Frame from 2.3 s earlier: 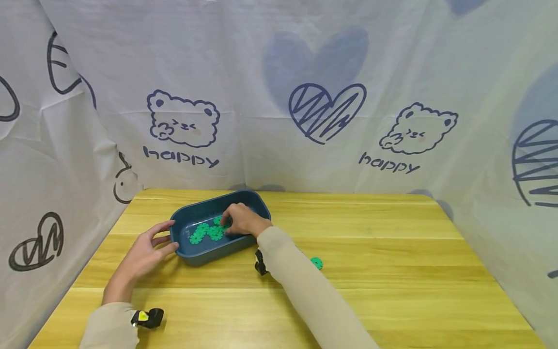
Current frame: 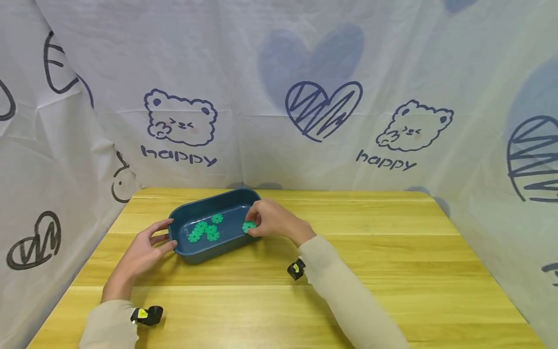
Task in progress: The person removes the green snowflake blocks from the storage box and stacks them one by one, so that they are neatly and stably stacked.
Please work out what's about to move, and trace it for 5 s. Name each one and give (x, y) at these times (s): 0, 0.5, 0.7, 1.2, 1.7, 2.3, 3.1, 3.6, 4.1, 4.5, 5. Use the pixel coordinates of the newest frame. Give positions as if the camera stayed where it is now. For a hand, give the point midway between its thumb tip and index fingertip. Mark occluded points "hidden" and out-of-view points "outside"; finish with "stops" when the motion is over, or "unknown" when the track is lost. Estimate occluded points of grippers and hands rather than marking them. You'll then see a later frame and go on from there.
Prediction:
green snowflake block: (249, 227) (280, 232) (290, 234) (306, 245) (313, 253) (314, 257) stops
right hand: (247, 225) (276, 231) (286, 233) (301, 243) (307, 250) (309, 254) (309, 255) (308, 256) (308, 248) (290, 229) (248, 219)

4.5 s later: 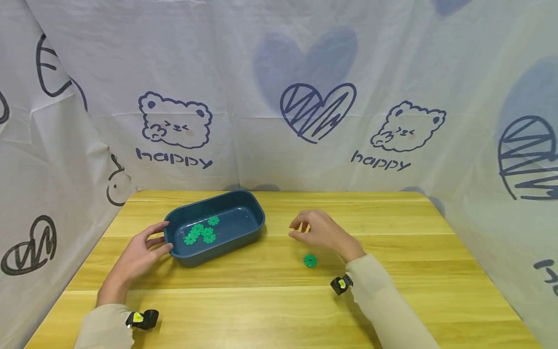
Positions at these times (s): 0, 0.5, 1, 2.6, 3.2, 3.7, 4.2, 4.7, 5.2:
green snowflake block: (208, 233) (208, 233) (208, 233) (207, 234) (208, 236) (213, 231) (221, 225) (244, 227) (278, 233)
right hand: (286, 230) (244, 221) (220, 228) (208, 232) (211, 233) (215, 227) (223, 222) (245, 224) (277, 230)

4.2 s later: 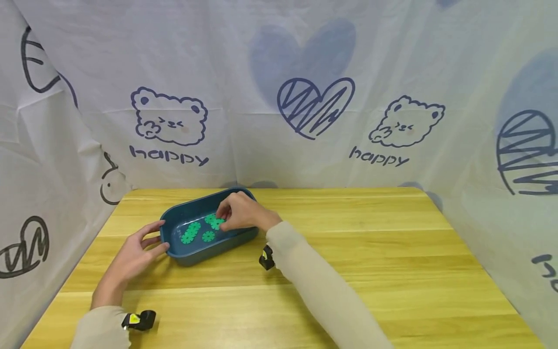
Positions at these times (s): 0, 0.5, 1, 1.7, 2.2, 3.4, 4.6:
green snowflake block: (218, 224) (241, 225) (276, 231) (304, 241) (308, 250) (309, 255) (309, 256)
right hand: (221, 221) (243, 222) (275, 228) (301, 239) (306, 248) (306, 254) (306, 254)

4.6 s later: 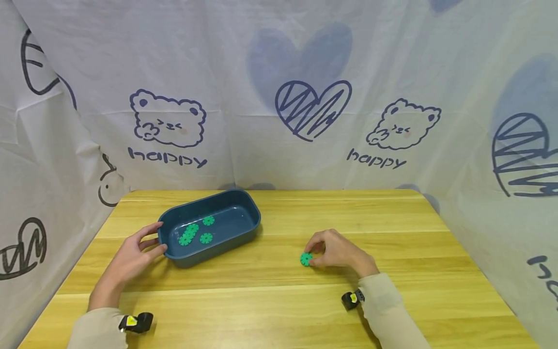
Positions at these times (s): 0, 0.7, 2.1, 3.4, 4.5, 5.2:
right hand: (303, 255) (303, 255) (225, 223) (206, 237) (210, 235) (213, 238)

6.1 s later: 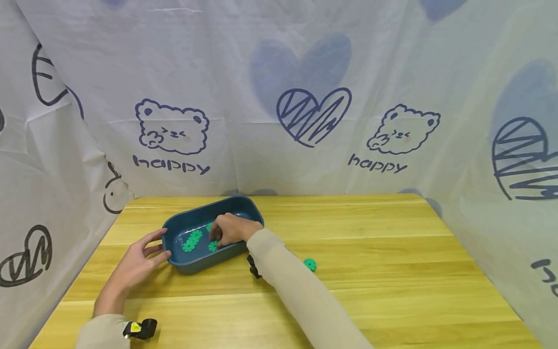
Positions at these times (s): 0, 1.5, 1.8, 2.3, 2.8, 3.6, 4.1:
green snowflake block: (214, 246) (220, 244) (221, 245) (222, 242) (228, 228) (266, 233) (294, 238)
right hand: (215, 240) (219, 242) (220, 242) (221, 239) (228, 226) (264, 231) (290, 236)

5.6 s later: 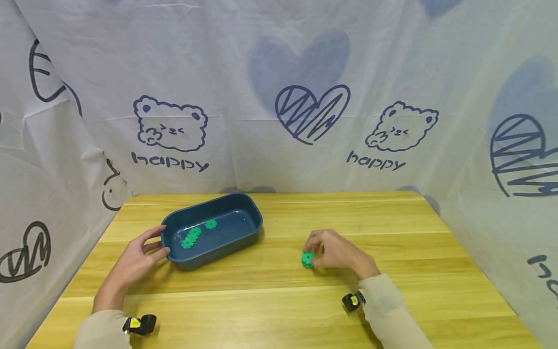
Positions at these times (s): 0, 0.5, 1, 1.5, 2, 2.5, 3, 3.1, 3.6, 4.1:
right hand: (303, 255) (303, 256) (303, 257) (303, 258) (304, 258) (302, 257) (296, 244) (291, 240) (261, 225) (231, 228)

